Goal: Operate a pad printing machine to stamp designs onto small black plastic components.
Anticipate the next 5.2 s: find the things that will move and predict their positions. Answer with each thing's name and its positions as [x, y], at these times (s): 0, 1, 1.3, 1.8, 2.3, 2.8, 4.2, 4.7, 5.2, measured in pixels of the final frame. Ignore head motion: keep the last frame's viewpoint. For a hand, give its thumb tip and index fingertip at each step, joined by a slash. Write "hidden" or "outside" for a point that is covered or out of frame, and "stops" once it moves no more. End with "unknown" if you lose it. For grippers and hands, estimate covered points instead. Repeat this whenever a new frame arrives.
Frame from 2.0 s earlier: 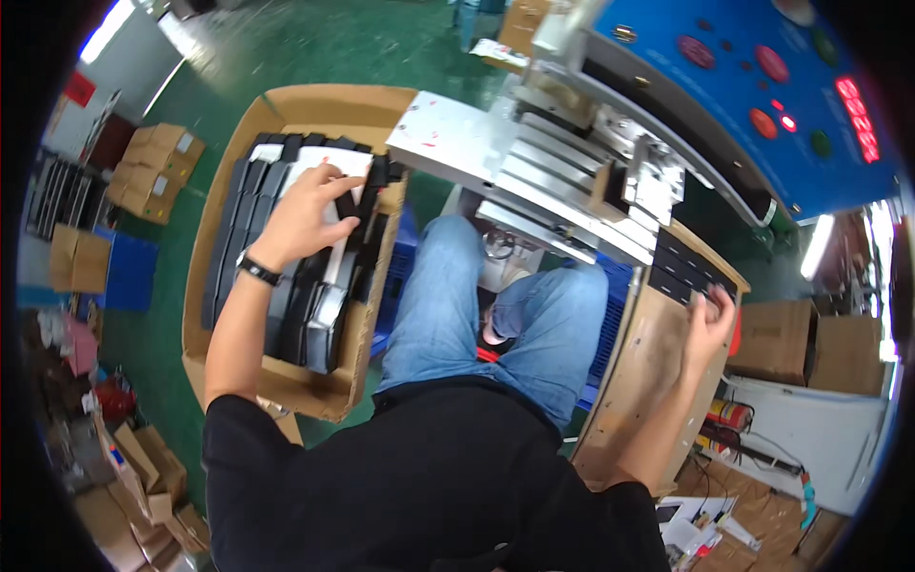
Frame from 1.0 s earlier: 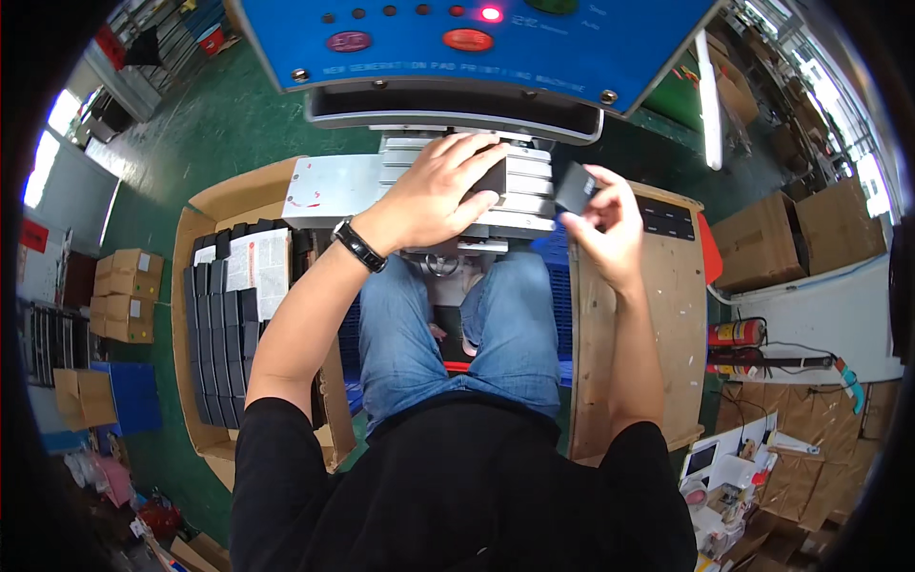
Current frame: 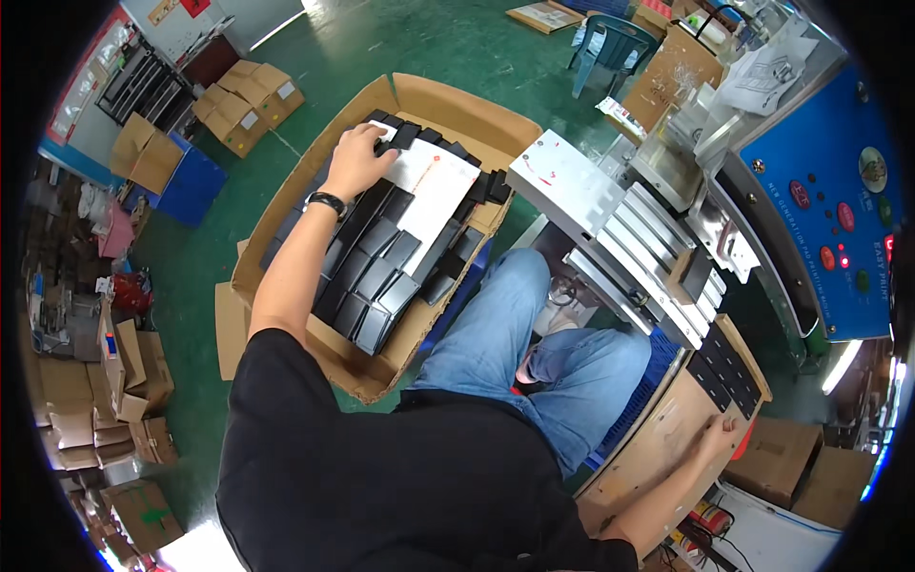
small black plastic case: [696, 273] [696, 273] [718, 293] [726, 433] [733, 422] [740, 411] hidden hidden hidden
small black plastic case: [382, 146] [558, 189] [674, 266] [688, 273] [695, 276] stops
small black plastic case: hidden hidden hidden hidden hidden [420, 210] [435, 192] [436, 197] [438, 199]
left hand: [395, 147]/[388, 130] [548, 188]/[555, 169] [672, 259]/[681, 244] [684, 285]/[707, 259] [529, 270]/[549, 245] [418, 226]/[407, 195] [433, 217]/[445, 180] [435, 223]/[450, 185] unknown
right hand: [720, 416]/[731, 414] [689, 312]/[718, 313] [683, 315]/[717, 315] [719, 430]/[728, 442] [726, 416]/[738, 411] [735, 405]/[752, 407] [711, 329]/[725, 326] unknown

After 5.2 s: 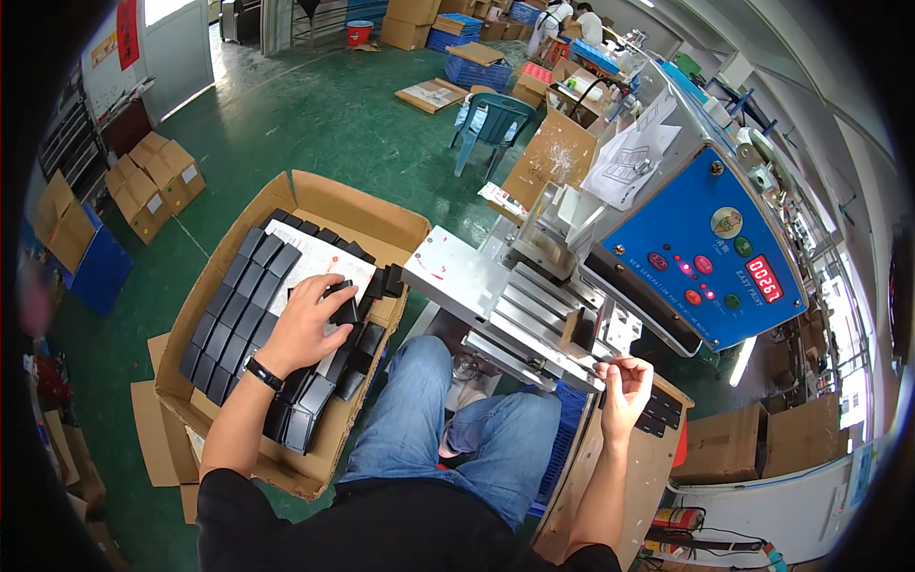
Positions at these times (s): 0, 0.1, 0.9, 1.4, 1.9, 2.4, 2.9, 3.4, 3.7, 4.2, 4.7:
small black plastic case: [583, 329] [583, 329] [583, 329] [645, 380] [666, 430] [677, 423] hidden hidden hidden hidden hidden
small black plastic case: [341, 303] [341, 303] [443, 312] [585, 337] stops
small black plastic case: hidden hidden hidden [362, 338] [362, 338] [299, 303] hidden hidden hidden hidden hidden
right hand: [612, 369]/[624, 365] [612, 369]/[624, 365] [587, 360]/[612, 351] [628, 396]/[650, 383] [662, 433]/[673, 440] [674, 419]/[680, 414] [624, 379]/[639, 366] [608, 371]/[620, 367] stops

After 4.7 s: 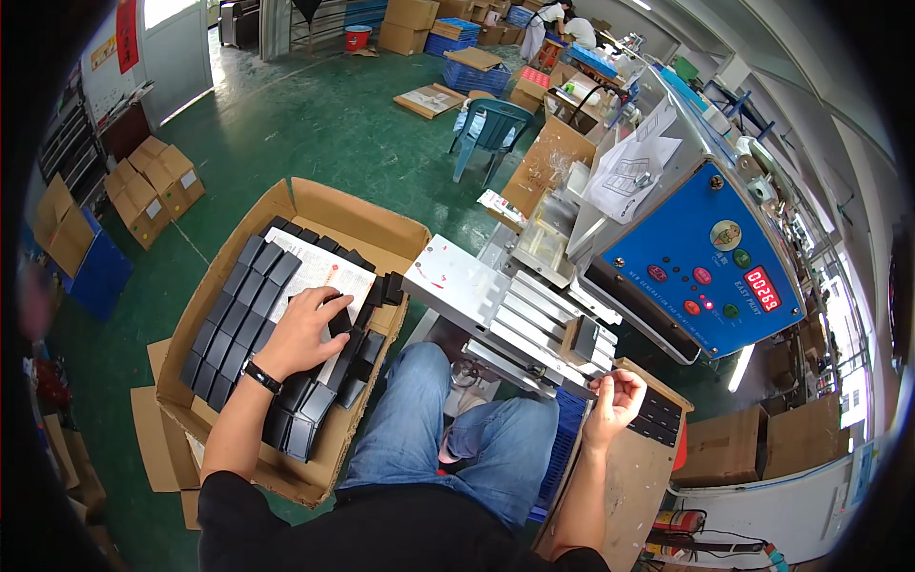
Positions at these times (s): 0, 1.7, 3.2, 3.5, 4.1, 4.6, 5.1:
small black plastic case: [585, 337] [585, 337] [585, 337] [585, 337] [585, 337] [600, 335] [612, 453]
small black plastic case: [337, 317] hidden [348, 324] [353, 319] [366, 308] [532, 324] [578, 324]

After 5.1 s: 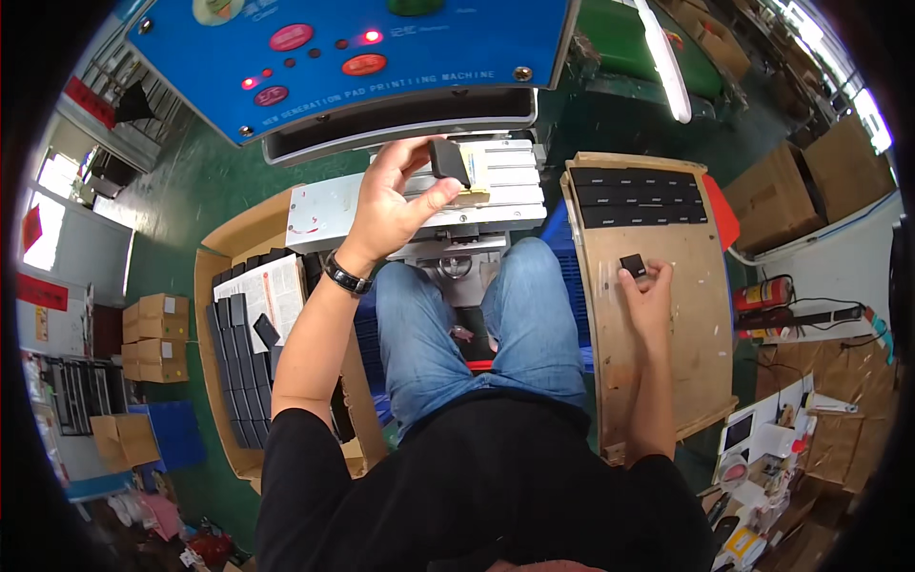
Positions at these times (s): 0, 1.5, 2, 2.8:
small black plastic case: [633, 266] [598, 242] hidden hidden
small black plastic case: [449, 164] [480, 171] stops
small black plastic case: hidden [211, 322] [211, 322] [231, 306]
left hand: [449, 201]/[443, 151] [486, 269]/[494, 215] [344, 326]/[323, 289] [275, 319]/[253, 301]
right hand: [624, 276]/[646, 263] [608, 229]/[625, 207] [559, 196]/[566, 187] [542, 202]/[549, 194]

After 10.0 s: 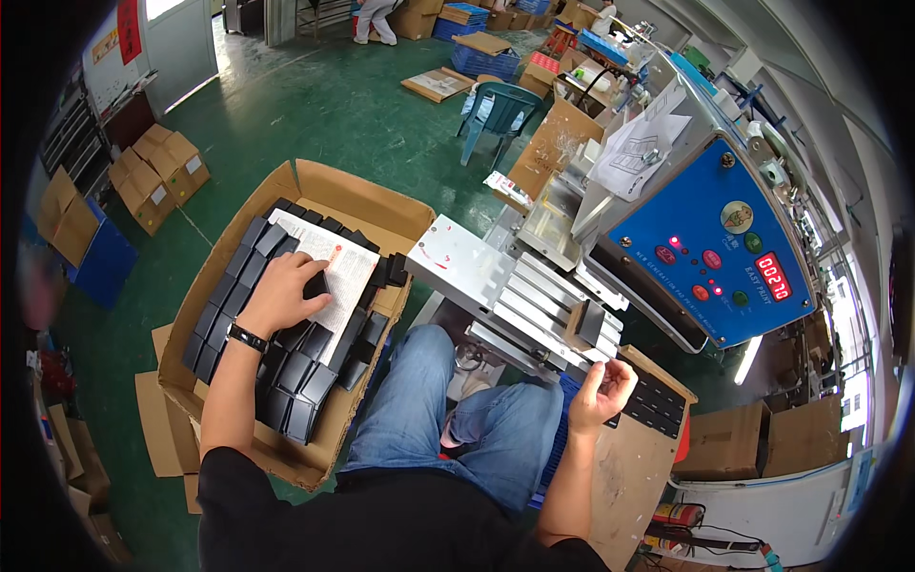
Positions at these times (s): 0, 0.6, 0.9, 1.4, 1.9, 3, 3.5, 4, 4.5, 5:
left hand: [324, 298]/[322, 267] [323, 299]/[322, 266] [326, 303]/[327, 264] [350, 374]/[356, 332] [380, 414]/[383, 375] [556, 387]/[584, 345] [659, 267]/[652, 124] [684, 281]/[656, 126] [716, 296]/[780, 200] [719, 291]/[779, 204]

